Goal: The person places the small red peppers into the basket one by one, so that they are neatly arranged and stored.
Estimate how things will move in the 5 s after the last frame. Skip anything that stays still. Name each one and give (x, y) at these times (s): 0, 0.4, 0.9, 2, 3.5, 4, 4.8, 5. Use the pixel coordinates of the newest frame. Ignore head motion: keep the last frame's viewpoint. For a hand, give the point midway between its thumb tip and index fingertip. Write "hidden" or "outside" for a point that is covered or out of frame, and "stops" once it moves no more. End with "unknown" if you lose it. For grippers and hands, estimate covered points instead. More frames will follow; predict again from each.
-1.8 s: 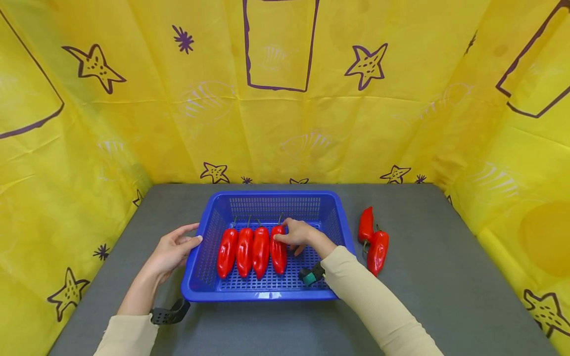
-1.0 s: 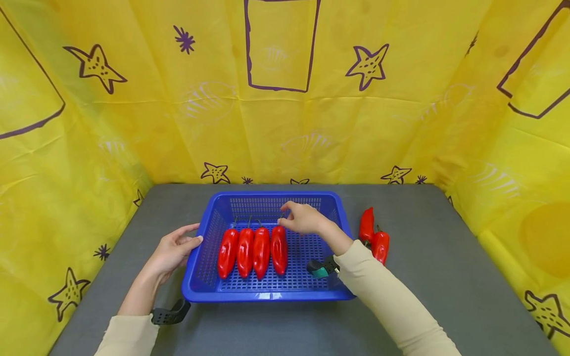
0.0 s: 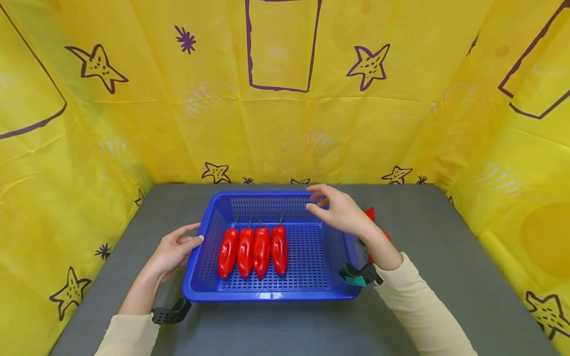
right hand: (303, 199) (323, 197) (350, 200) (388, 219) (383, 242) stops

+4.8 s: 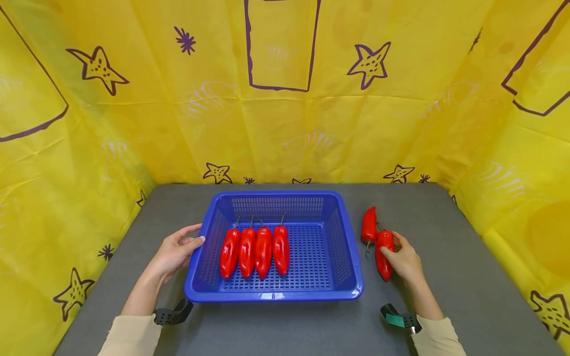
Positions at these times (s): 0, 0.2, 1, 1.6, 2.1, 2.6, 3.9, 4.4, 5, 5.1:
small red pepper: (385, 255) (385, 255) (391, 247) (390, 233) (381, 219) (369, 211) (335, 209) (324, 214) (312, 221) (311, 222)
right hand: (388, 241) (389, 242) (397, 233) (395, 216) (385, 204) (373, 194) (335, 194) (321, 198) (309, 206) (307, 207)

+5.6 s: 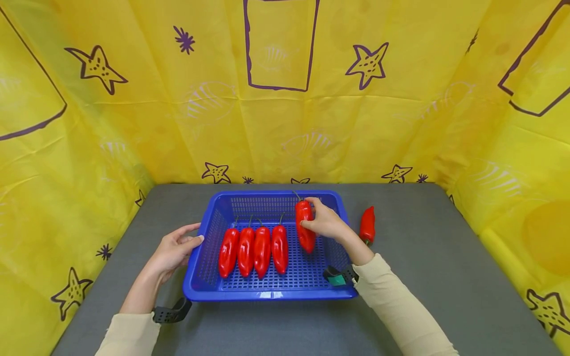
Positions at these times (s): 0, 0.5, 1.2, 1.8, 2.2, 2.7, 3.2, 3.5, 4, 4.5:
small red pepper: (305, 226) (303, 231) (300, 238) (299, 243) (299, 245) (297, 247) stops
right hand: (301, 211) (297, 218) (292, 225) (292, 231) (292, 234) (289, 236) (290, 237) (289, 237) (289, 235) (292, 227)

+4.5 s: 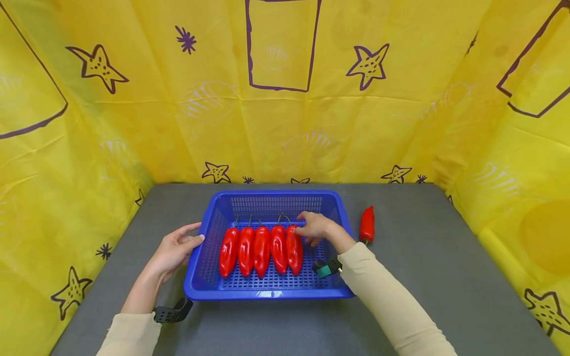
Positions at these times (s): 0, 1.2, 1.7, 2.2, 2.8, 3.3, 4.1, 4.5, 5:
right hand: (292, 227) (308, 199) (327, 192) (346, 196) (363, 211) (369, 223) stops

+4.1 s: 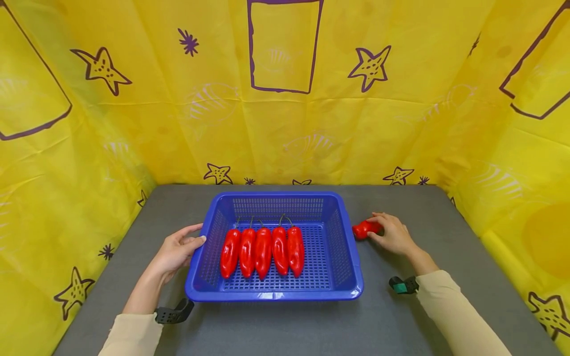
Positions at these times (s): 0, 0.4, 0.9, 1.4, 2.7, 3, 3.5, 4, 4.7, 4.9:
small red pepper: (366, 228) (367, 227) (368, 228) (369, 229) (373, 238) (373, 235) (373, 231) (371, 223) (354, 216) (349, 216)
right hand: (367, 229) (369, 228) (368, 228) (369, 227) (368, 226) (368, 223) (367, 220) (366, 210) (346, 201) (341, 202)

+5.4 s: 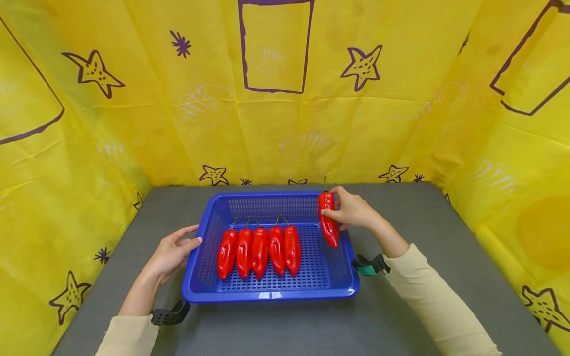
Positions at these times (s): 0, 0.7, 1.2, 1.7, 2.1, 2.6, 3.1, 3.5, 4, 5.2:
small red pepper: (329, 220) (315, 227) (310, 233) (307, 238) (308, 242) (308, 245) (309, 247) stops
right hand: (324, 204) (309, 214) (303, 219) (301, 225) (301, 229) (302, 233) (304, 239) (305, 242) (304, 241) (307, 216)

